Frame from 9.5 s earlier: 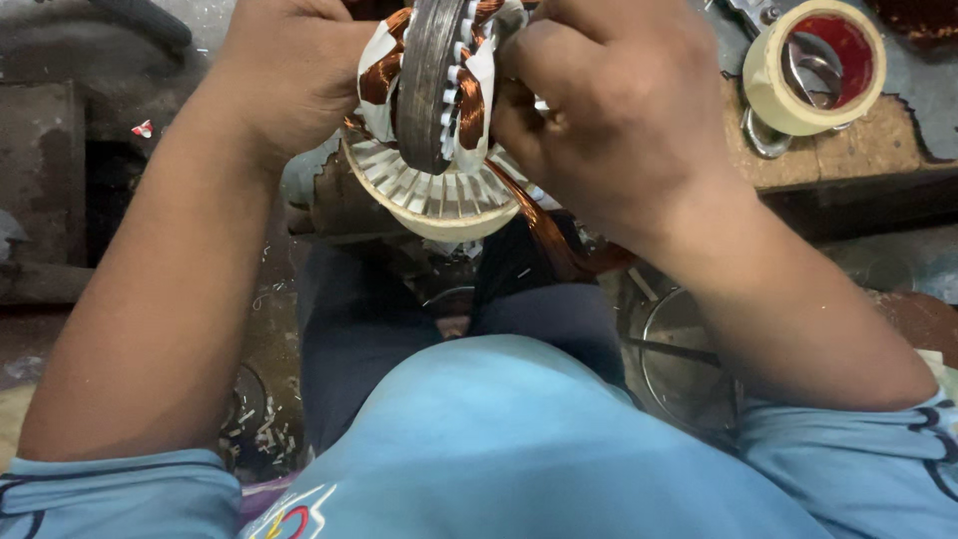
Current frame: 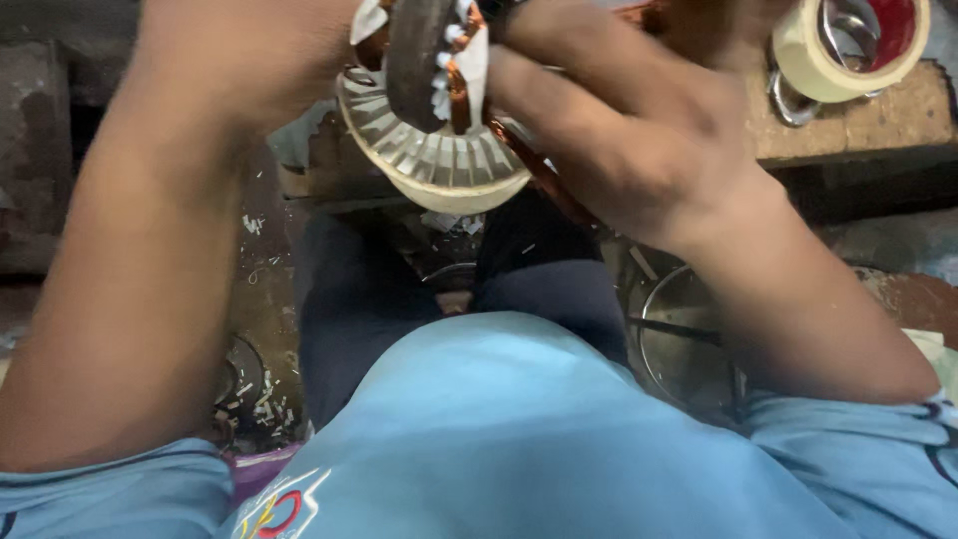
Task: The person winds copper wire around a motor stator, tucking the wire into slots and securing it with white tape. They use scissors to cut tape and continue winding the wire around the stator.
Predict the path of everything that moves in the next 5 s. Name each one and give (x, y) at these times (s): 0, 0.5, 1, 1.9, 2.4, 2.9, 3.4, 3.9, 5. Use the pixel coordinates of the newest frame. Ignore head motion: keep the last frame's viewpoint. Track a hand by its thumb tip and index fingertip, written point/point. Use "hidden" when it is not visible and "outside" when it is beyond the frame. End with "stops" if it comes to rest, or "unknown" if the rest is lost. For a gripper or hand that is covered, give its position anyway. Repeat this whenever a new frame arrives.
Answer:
motor stator with copper windings: hidden (420, 40) (417, 56) (416, 19) outside outside outside outside (397, 54)
copper wire coil loop: (546, 180) (546, 180) (639, 114) (612, 108) (620, 114) (610, 67) (488, 56) (462, 61) (444, 65)
right hand: (528, 122)/(564, 36) (620, 40)/(621, 80) (780, 91)/(723, 153) (608, 191)/(651, 108) (784, 195)/(733, 134) (776, 31)/(693, 14) (463, 196)/(480, 176) (415, 189)/(440, 127) (426, 140)/(434, 111)

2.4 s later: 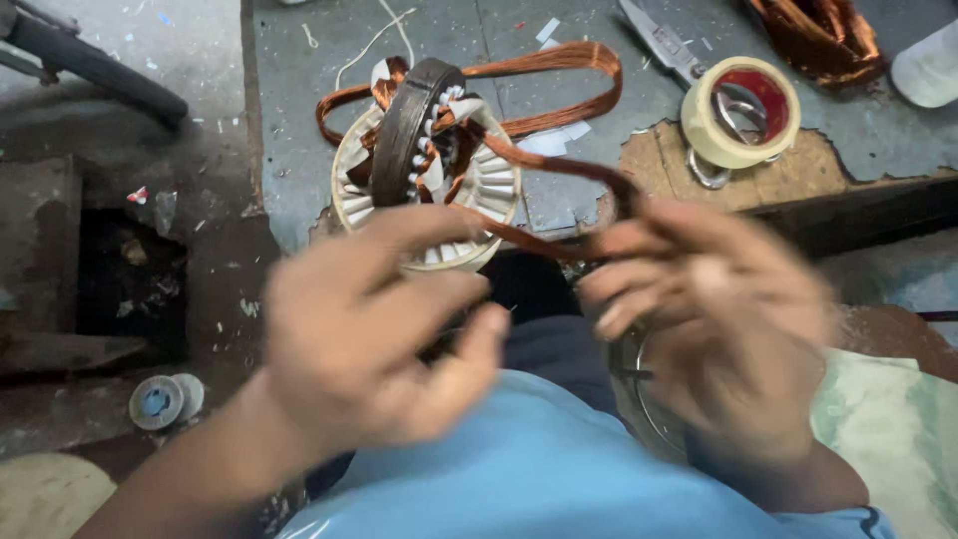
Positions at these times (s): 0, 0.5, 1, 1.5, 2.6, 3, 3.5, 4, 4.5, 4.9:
motor stator with copper windings: (413, 132) (413, 132) (413, 132) (413, 132) (398, 162) (390, 158) (401, 160) (412, 166) (412, 161) (399, 156)
copper wire coil loop: (576, 202) (565, 169) (470, 177) (451, 179) (436, 176) (461, 203) (457, 175) (488, 183) (479, 187) (464, 190)
left hand: (465, 321)/(447, 288) (491, 297)/(467, 285) (436, 223)/(399, 160) (417, 201)/(414, 171) (399, 180)/(430, 156) (384, 162)/(409, 155) (365, 146)/(361, 146) (364, 202)/(413, 183) (364, 193)/(384, 174) (346, 179)/(349, 161)
right hand: (707, 260)/(666, 212) (686, 137)/(622, 130) (457, 272)/(470, 258) (418, 271)/(437, 229) (424, 232)/(430, 211) (464, 282)/(461, 229) (432, 224)/(469, 220) (450, 210)/(485, 196) (451, 220)/(477, 196) (447, 210)/(461, 189)

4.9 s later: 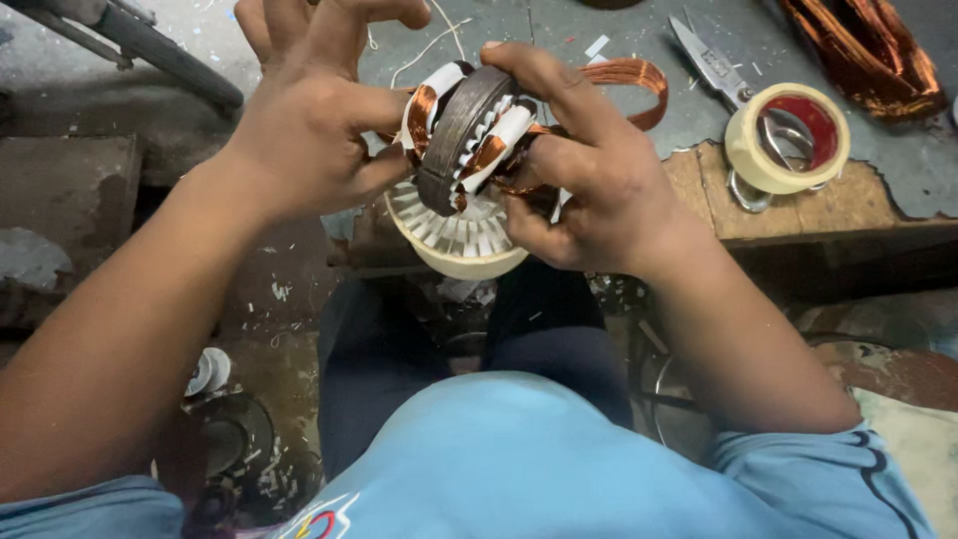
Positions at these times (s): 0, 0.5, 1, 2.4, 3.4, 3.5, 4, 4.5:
motor stator with copper windings: (464, 138) (474, 136) (487, 137) (476, 143) (471, 147) (474, 150) (462, 151) (477, 159)
copper wire coil loop: (524, 172) (529, 174) (545, 175) hidden hidden hidden hidden (539, 172)
left hand: (412, 157)/(419, 139) (425, 163)/(448, 128) (440, 159)/(459, 121) (432, 154)/(425, 117) (434, 152)/(426, 127) (422, 150)/(422, 130) (425, 141)/(417, 124) unknown
right hand: (505, 191)/(523, 170) (513, 171)/(518, 155) (531, 178)/(532, 163) (538, 182)/(536, 156) (529, 176)/(541, 164) (526, 175)/(541, 162) (535, 182)/(538, 171) (553, 178)/(544, 174)

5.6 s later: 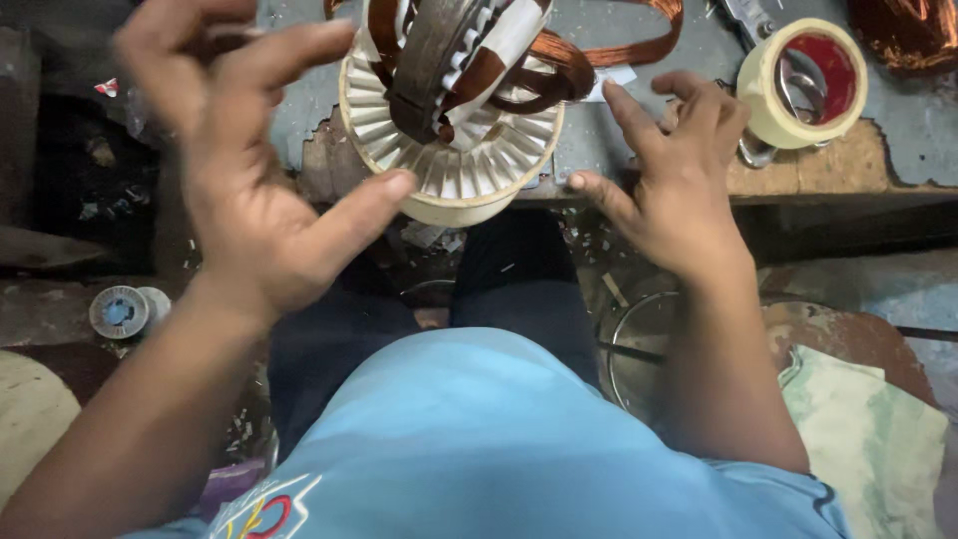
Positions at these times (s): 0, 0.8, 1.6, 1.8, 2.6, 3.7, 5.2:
roll of masking tape: (802, 82) (802, 82) (807, 89) (822, 71) (938, 121) stops
silver scissors: (760, 37) (760, 37) (760, 37) (760, 37) (828, 151) (588, 300) (695, 211)
small white insulation paper piece: (611, 84) (556, 228) (417, 287) (415, 291) (488, 289) (553, 233) (551, 242)
left hand: (402, 194)/(337, 68) (527, 264)/(526, 225) (420, 277)/(421, 270) (427, 272)/(432, 280) (479, 290)/(482, 276) (550, 238)/(551, 217) (543, 241)/(537, 215)
right hand: (574, 185)/(611, 106) (580, 236)/(575, 216) (799, 138)/(843, 100) (797, 131)/(831, 116) (795, 246)/(824, 222) (552, 366)/(592, 348) (643, 278)/(658, 286)

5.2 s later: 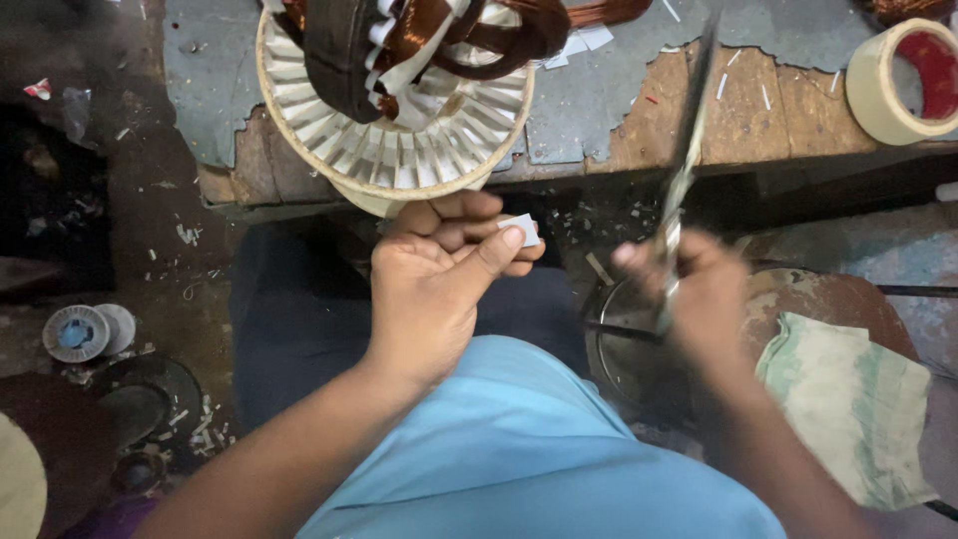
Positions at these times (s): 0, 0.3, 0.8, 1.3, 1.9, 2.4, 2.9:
motor stator with copper windings: (356, 45) (356, 45) (356, 45) (356, 45) outside (417, 12) (384, 31)
silver scissors: (677, 195) (741, 45) (773, 66) stops
small white insulation paper piece: (519, 231) (528, 247) (522, 287) (497, 283) hidden hidden hidden
left hand: (506, 237)/(500, 206) (519, 254)/(522, 235) (509, 295)/(508, 277) (486, 294)/(484, 280) (426, 169)/(327, 26) (415, 165)/(346, 63) (390, 176)/(330, 85)
right hand: (622, 263)/(638, 269) (690, 149)/(713, 130) (543, 286)/(524, 274) (506, 296)/(503, 275) (451, 95)/(489, 73) (478, 94)/(474, 63) (438, 104)/(446, 62)

